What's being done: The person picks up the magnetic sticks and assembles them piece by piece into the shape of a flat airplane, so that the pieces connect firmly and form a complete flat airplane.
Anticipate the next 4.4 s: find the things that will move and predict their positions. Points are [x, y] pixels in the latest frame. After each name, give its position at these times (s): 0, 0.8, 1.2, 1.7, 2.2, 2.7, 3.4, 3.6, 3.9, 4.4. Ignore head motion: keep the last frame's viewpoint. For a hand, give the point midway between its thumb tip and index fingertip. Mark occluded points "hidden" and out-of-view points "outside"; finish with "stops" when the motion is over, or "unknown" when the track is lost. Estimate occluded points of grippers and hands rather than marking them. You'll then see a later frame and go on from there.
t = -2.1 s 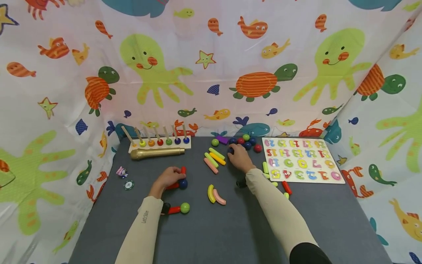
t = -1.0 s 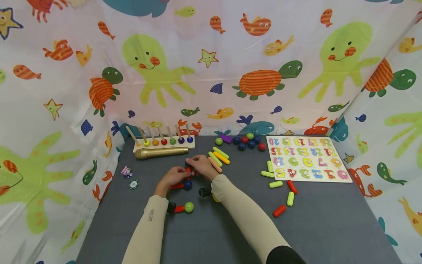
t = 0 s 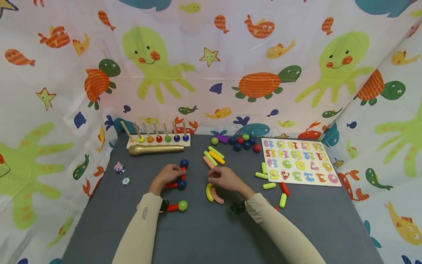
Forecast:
curved pink magnetic stick: [216, 197] [222, 194] [223, 190] [202, 161] [190, 157] stops
left hand: [186, 172] [185, 171] [185, 168] [188, 165] [187, 164] [187, 165] [186, 164] [186, 165] [186, 164] [190, 157]
right hand: [210, 178] [222, 193] [222, 186] [205, 158] [194, 154] [193, 155] [211, 164] [212, 168] [216, 172] [233, 151]

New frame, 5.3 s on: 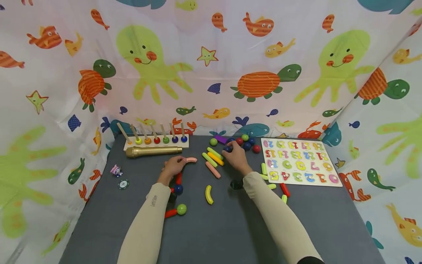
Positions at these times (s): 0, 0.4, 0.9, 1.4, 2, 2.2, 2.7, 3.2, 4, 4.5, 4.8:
long straight pink magnetic stick: [213, 170] hidden hidden hidden [209, 166] [210, 166] [201, 177] stops
dark blue magnetic ball: [228, 149] [209, 155] [198, 159] [199, 160] stops
left hand: [187, 159] [188, 159] [188, 158] [187, 158] [188, 158] [187, 158] [187, 158] [188, 158] [179, 175] [182, 187] [182, 189]
right hand: [225, 148] [204, 155] [199, 156] [201, 155] [211, 168] [211, 169] [203, 177] [203, 176] [204, 177] [215, 165] [230, 148]

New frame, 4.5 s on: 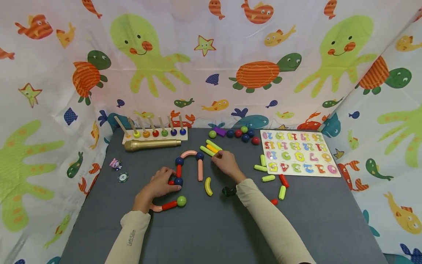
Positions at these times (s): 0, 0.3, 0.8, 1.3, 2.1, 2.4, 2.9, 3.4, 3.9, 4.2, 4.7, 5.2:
dark blue magnetic ball: [245, 138] [245, 138] [242, 146] [238, 154] [207, 182] [201, 180] [201, 180] [200, 184] stops
curved yellow magnetic stick: [208, 186] [208, 186] [208, 186] [208, 186] [208, 186] [208, 186] [208, 186] [212, 188] [231, 177] [243, 170] stops
left hand: [181, 180] [181, 183] [181, 179] [196, 162] [203, 167] [204, 166] [203, 166] [202, 167] [200, 166] [187, 160] [183, 178] [185, 180]
right hand: [214, 158] [229, 140] [245, 143] [237, 154] [210, 180] [205, 180] [206, 178] [210, 184] [228, 179] [239, 171] [243, 151] [257, 166]

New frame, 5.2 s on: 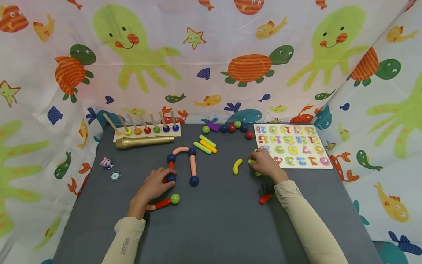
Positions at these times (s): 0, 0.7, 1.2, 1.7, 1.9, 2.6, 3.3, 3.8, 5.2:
long straight pink magnetic stick: [193, 166] [193, 166] [193, 166] [193, 166] [193, 166] [195, 165] [192, 165] [191, 163] [189, 158]
short lime green magnetic stick: [253, 161] [214, 159] [179, 176] [176, 185] [176, 185] [178, 182] stops
left hand: [178, 177] [177, 177] [176, 178] [176, 179] [176, 178] [181, 178] [183, 179] [181, 179] [146, 189]
right hand: [251, 161] [215, 159] [182, 174] [180, 179] [180, 179] [195, 180] [192, 178] [191, 178] [195, 173]

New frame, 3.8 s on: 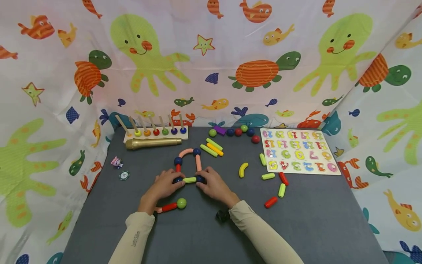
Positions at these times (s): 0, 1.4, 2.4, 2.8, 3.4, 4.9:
dark blue magnetic ball: [200, 179] [200, 176] [196, 170] stops
short lime green magnetic stick: [263, 159] [263, 159] [263, 159] [263, 159] [263, 159] [223, 169]
red and pink magnetic stick assembly with blue and green balls: [171, 181] [167, 180] [164, 173] stops
left hand: [187, 180] [153, 188] [173, 195] [175, 197] [174, 198] [179, 196]
right hand: [197, 179] [202, 175] [215, 170] [244, 162] [257, 141] [226, 162]

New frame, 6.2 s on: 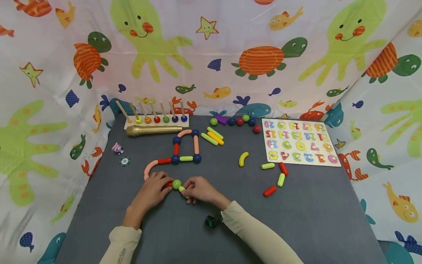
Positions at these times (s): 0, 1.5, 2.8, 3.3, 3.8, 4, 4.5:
short lime green magnetic stick: [183, 191] [177, 197] stops
red magnetic ball: [256, 129] [256, 129] [256, 129] [255, 129] [251, 131] [239, 133] [210, 156]
left hand: [176, 183] [175, 185] [178, 197] stops
right hand: [184, 191] [178, 197] [219, 151] [252, 128] [248, 132] [237, 131] [213, 152]

